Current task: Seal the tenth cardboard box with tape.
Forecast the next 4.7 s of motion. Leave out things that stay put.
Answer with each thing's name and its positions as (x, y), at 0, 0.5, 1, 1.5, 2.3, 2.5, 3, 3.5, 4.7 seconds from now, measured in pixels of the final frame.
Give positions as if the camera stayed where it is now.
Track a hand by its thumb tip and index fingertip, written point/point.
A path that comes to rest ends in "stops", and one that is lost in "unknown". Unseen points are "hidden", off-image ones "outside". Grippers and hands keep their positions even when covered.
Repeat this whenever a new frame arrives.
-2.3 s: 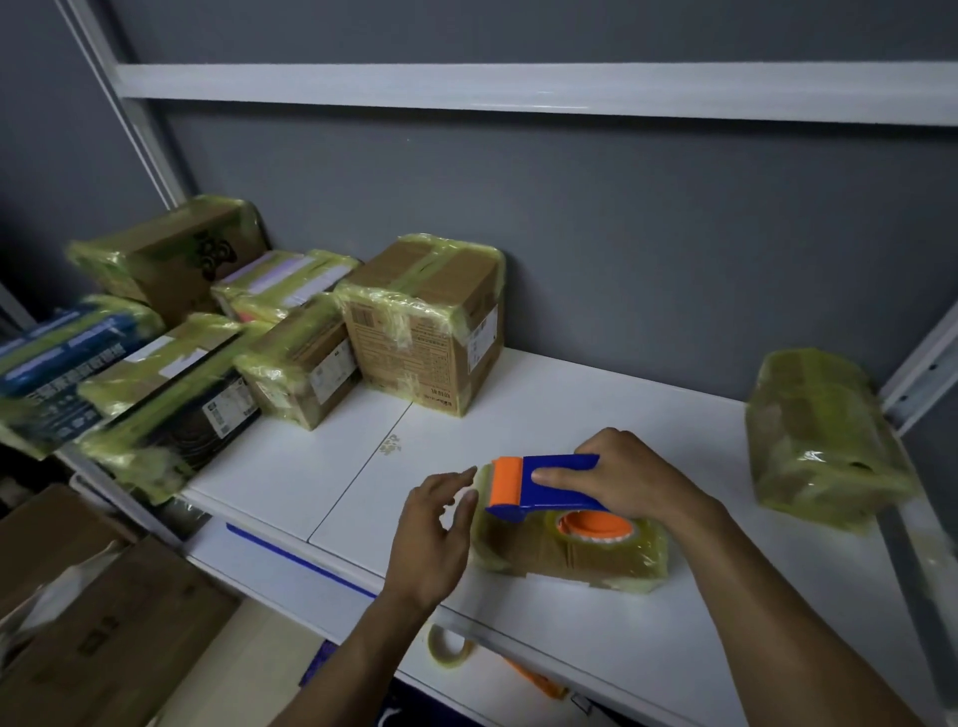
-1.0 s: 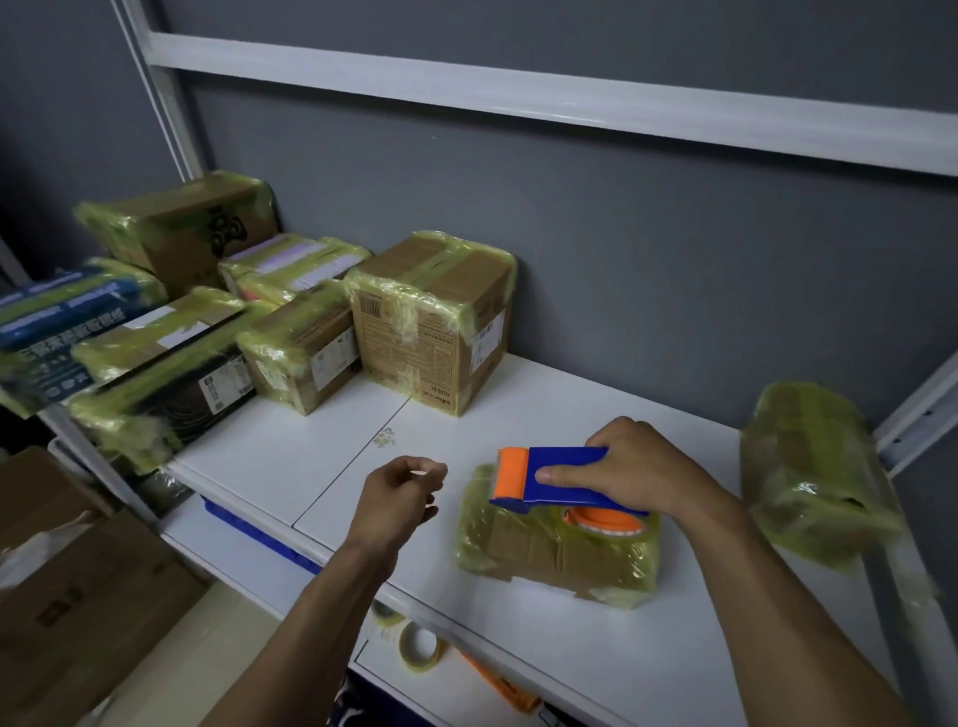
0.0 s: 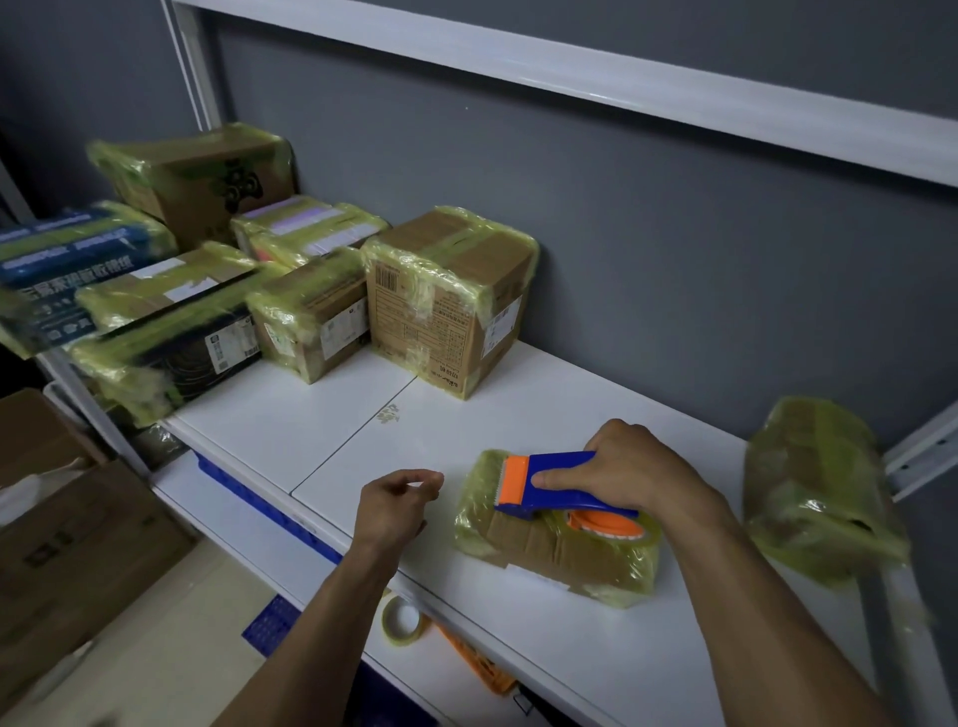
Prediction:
blue and orange tape dispenser: (563, 487) (559, 488) (558, 487) (491, 454) (500, 465) (513, 466) (509, 475) (530, 478) (511, 467)
small flat taped cardboard box: (551, 543) (551, 543) (556, 541) (489, 518) (489, 521) (495, 523) (493, 524) (487, 518) (456, 491)
left hand: (440, 474)/(441, 478) (473, 476)/(442, 470) (486, 480)/(493, 469) (410, 455)/(424, 431) (411, 457)/(424, 441) (414, 457)/(427, 441) (452, 510)/(461, 451) (451, 526)/(457, 456) (426, 495)/(439, 441)
right hand: (532, 483)/(584, 471) (530, 478)/(566, 443) (535, 445)/(555, 447) (492, 448)/(501, 419) (501, 472)/(507, 424) (513, 473)/(519, 427) (507, 478)/(517, 436) (529, 483)/(537, 448) (508, 465)/(507, 444)

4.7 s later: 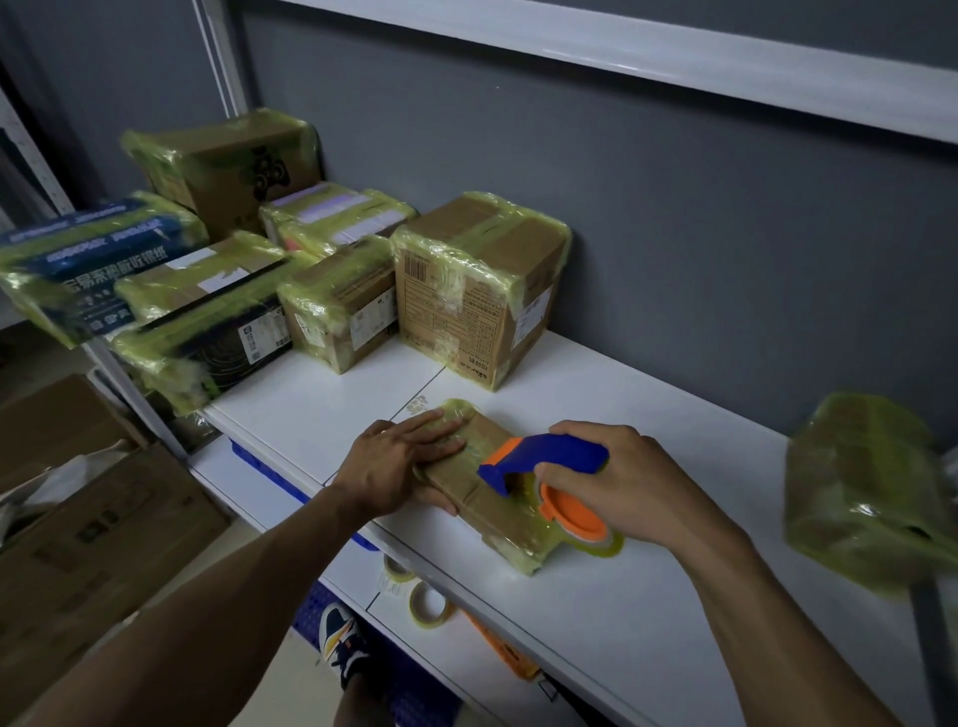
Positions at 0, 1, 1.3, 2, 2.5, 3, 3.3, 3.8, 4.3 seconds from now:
blue and orange tape dispenser: (548, 468) (569, 476) (579, 484) (568, 479) (586, 497) (578, 505) (577, 504) (629, 557) (588, 554)
small flat taped cardboard box: (486, 486) (476, 468) (477, 458) (471, 446) (476, 441) (476, 440) (474, 437) (478, 436) (480, 446)
left hand: (458, 490)/(469, 434) (499, 534)/(498, 441) (490, 519)/(494, 431) (513, 528)/(509, 435) (511, 517)/(508, 426) (520, 514)/(534, 445) (516, 507)/(528, 441) (514, 508)/(527, 440) (498, 526)/(522, 456)
right hand: (545, 465)/(544, 444) (564, 474)/(562, 461) (574, 484)/(573, 465) (560, 481)/(564, 447) (581, 505)/(585, 464) (580, 523)/(567, 486) (562, 508)/(560, 470) (617, 568)/(609, 525) (580, 567)/(567, 532)

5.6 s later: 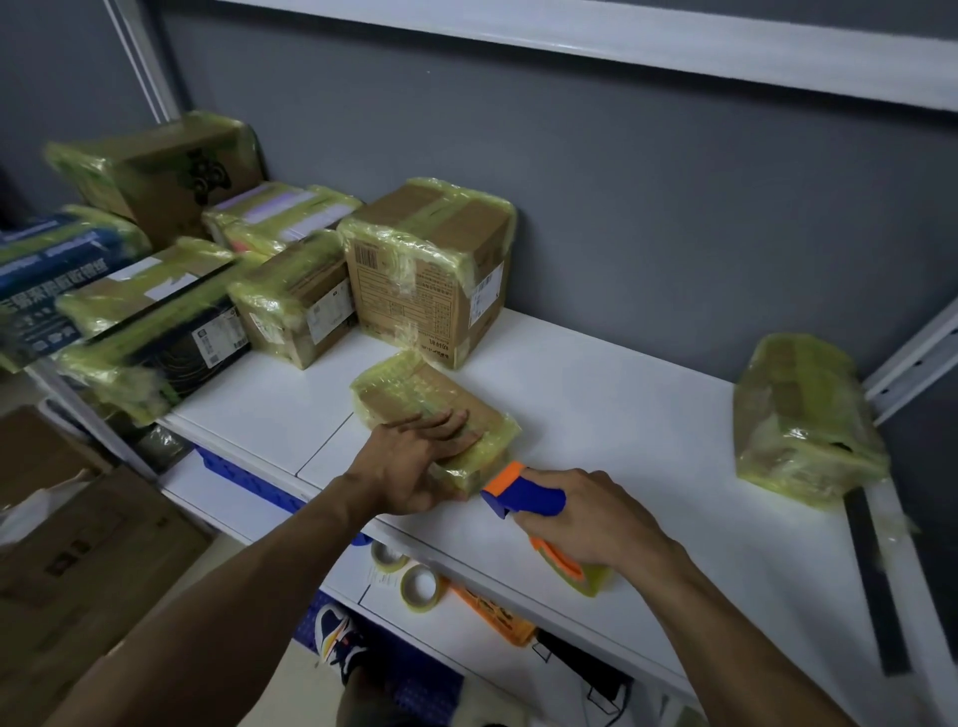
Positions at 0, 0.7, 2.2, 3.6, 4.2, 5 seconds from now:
blue and orange tape dispenser: (531, 504) (558, 470) (518, 463) (467, 473) (464, 460) (470, 461)
small flat taped cardboard box: (434, 421) (417, 412) (426, 401) stops
left hand: (453, 493)/(478, 427) (476, 483)/(456, 423) (450, 431)/(463, 440) (344, 468)/(354, 465) (389, 455)/(385, 454) (397, 462)/(400, 428)
right hand: (522, 512)/(523, 488) (547, 474)/(587, 423) (518, 491)/(524, 469) (462, 471)/(502, 467) (452, 465)/(490, 432) (455, 466)/(492, 443)

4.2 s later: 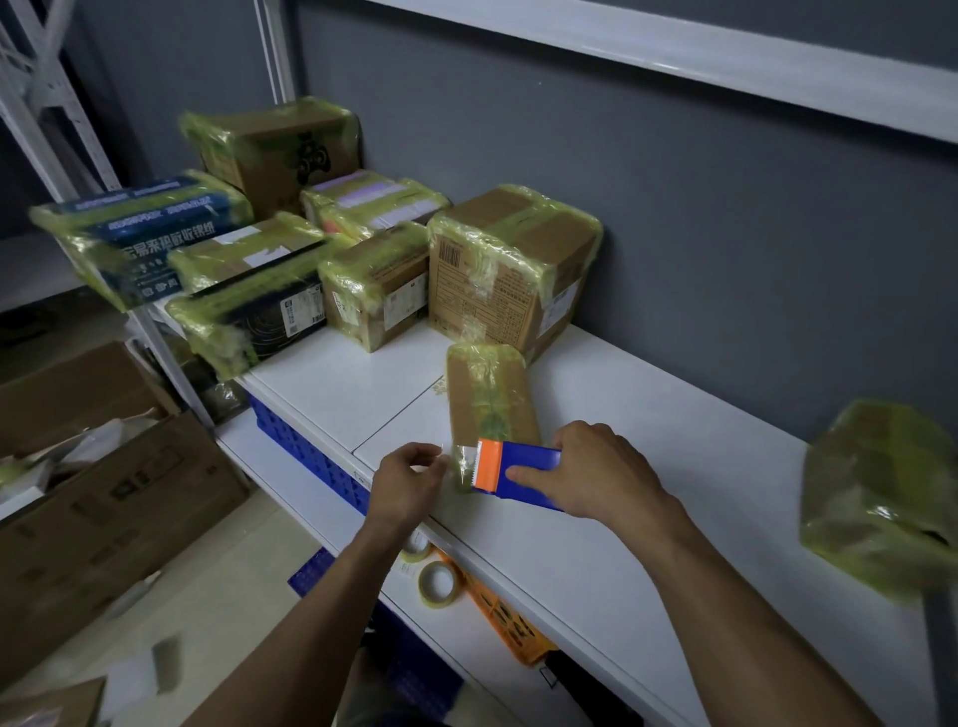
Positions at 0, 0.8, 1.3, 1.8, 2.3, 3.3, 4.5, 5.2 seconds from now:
blue and orange tape dispenser: (521, 472) (527, 474) (527, 477) (562, 482) (562, 485) (566, 499) (591, 521) (558, 511)
small flat taped cardboard box: (491, 408) (491, 408) (494, 407) (493, 421) (492, 420) (484, 419) (488, 426) (491, 434)
left hand: (445, 452)/(440, 450) (455, 461)/(462, 428) (470, 477)/(467, 458) (462, 481)/(465, 466) (476, 490)/(495, 467) (475, 506)/(490, 471) (476, 487)/(486, 474) (474, 498)/(485, 482)
right hand: (510, 475)/(550, 449) (513, 476)/(551, 460) (516, 478)/(551, 469) (554, 484)/(589, 469) (550, 489)/(589, 477) (553, 501)/(589, 493) (584, 517)/(634, 527) (544, 511)/(582, 499)

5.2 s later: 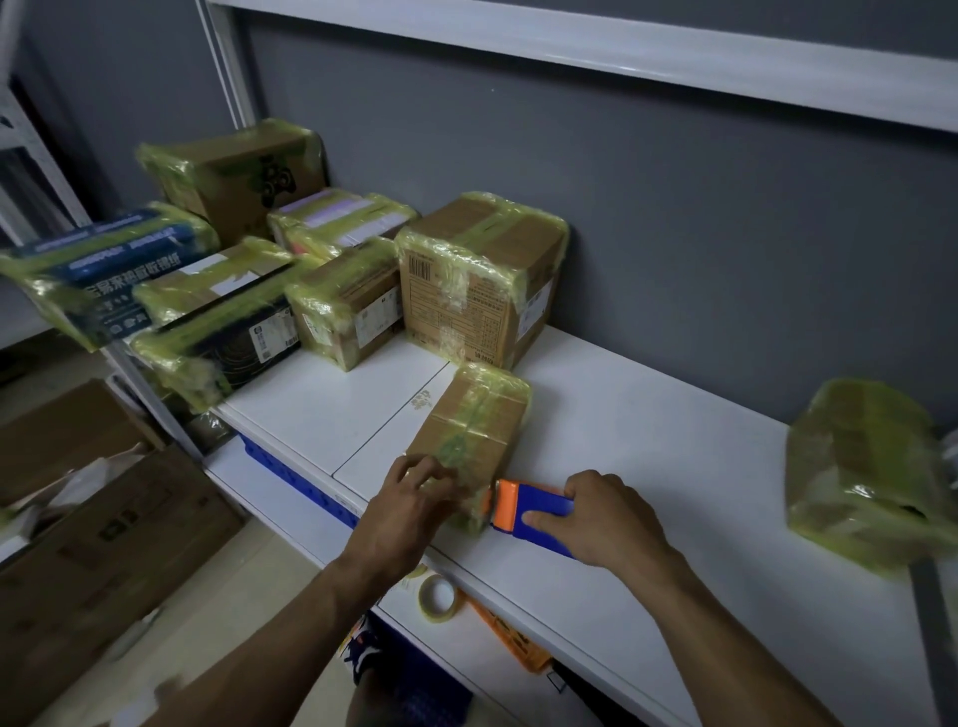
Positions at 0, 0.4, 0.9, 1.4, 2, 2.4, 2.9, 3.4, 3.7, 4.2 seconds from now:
blue and orange tape dispenser: (539, 514) (531, 501) (532, 499) (567, 474) (622, 479) (622, 480) (616, 494) (579, 509) stops
small flat taped cardboard box: (467, 442) (462, 432) (460, 432) (463, 433) (490, 433) (472, 430) (499, 429) (492, 420) stops
left hand: (455, 508)/(465, 491) (454, 497)/(464, 481) (455, 494)/(463, 481) (478, 508)/(466, 484) (425, 478)/(453, 445) (564, 489)/(530, 437) (474, 501)/(500, 452) (504, 470)/(522, 482) (494, 473)/(509, 486) (418, 450)/(427, 463)
right hand: (525, 516)/(563, 499) (520, 501)/(563, 497) (518, 500)/(562, 494) (563, 478)/(596, 494) (625, 463)/(630, 502) (623, 462)/(627, 500) (614, 475)/(624, 510) (576, 515)/(590, 520) (563, 524)/(581, 522) (566, 514)/(612, 522)

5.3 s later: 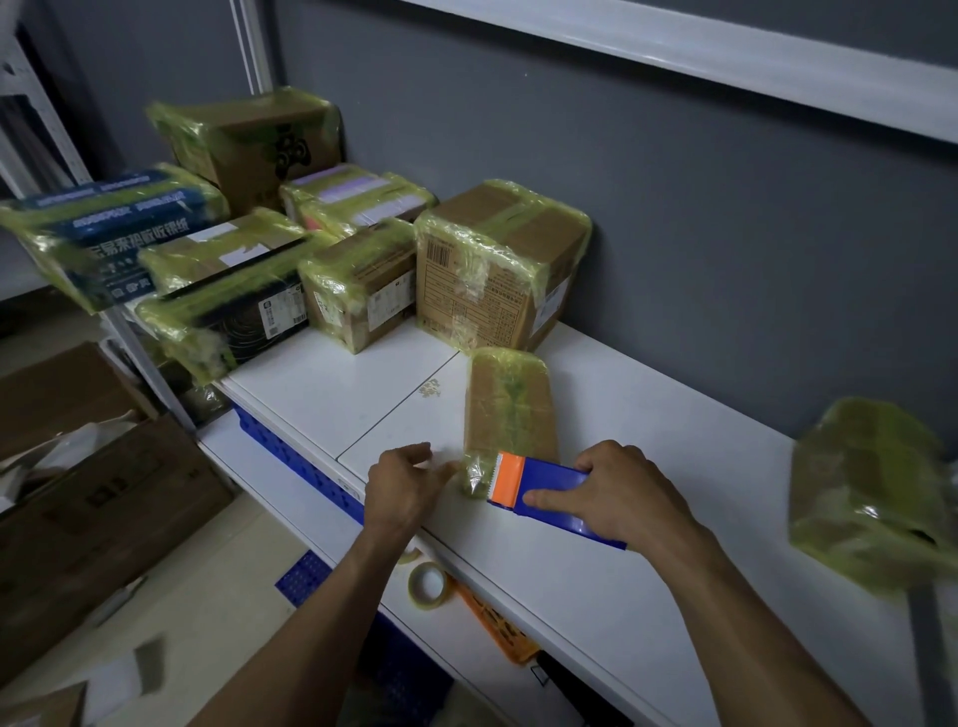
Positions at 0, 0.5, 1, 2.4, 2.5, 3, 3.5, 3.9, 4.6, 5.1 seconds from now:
blue and orange tape dispenser: (545, 492) (545, 492) (573, 498) (613, 526) (616, 530) (675, 566) (632, 536) (622, 512) (524, 439) (597, 452)
small flat taped cardboard box: (509, 417) (509, 417) (514, 422) (540, 437) (545, 440) (573, 444) (579, 432) (570, 414) (421, 392) (385, 361)
left hand: (454, 459)/(428, 445) (469, 481)/(476, 440) (463, 479)/(477, 459) (498, 502)/(546, 479) (527, 518)/(549, 490) (530, 491)/(563, 486) (538, 494)/(583, 479) (547, 469)/(576, 459) (376, 457)/(414, 445) (489, 435)/(498, 418)
right hand: (531, 494)/(571, 477) (531, 495)/(576, 489) (561, 504)/(615, 505) (598, 532)/(645, 529) (598, 537)/(645, 535) (659, 570)/(714, 589) (612, 537)/(663, 550) (606, 509)/(653, 521) (513, 439)/(545, 470) (591, 443)/(615, 497)

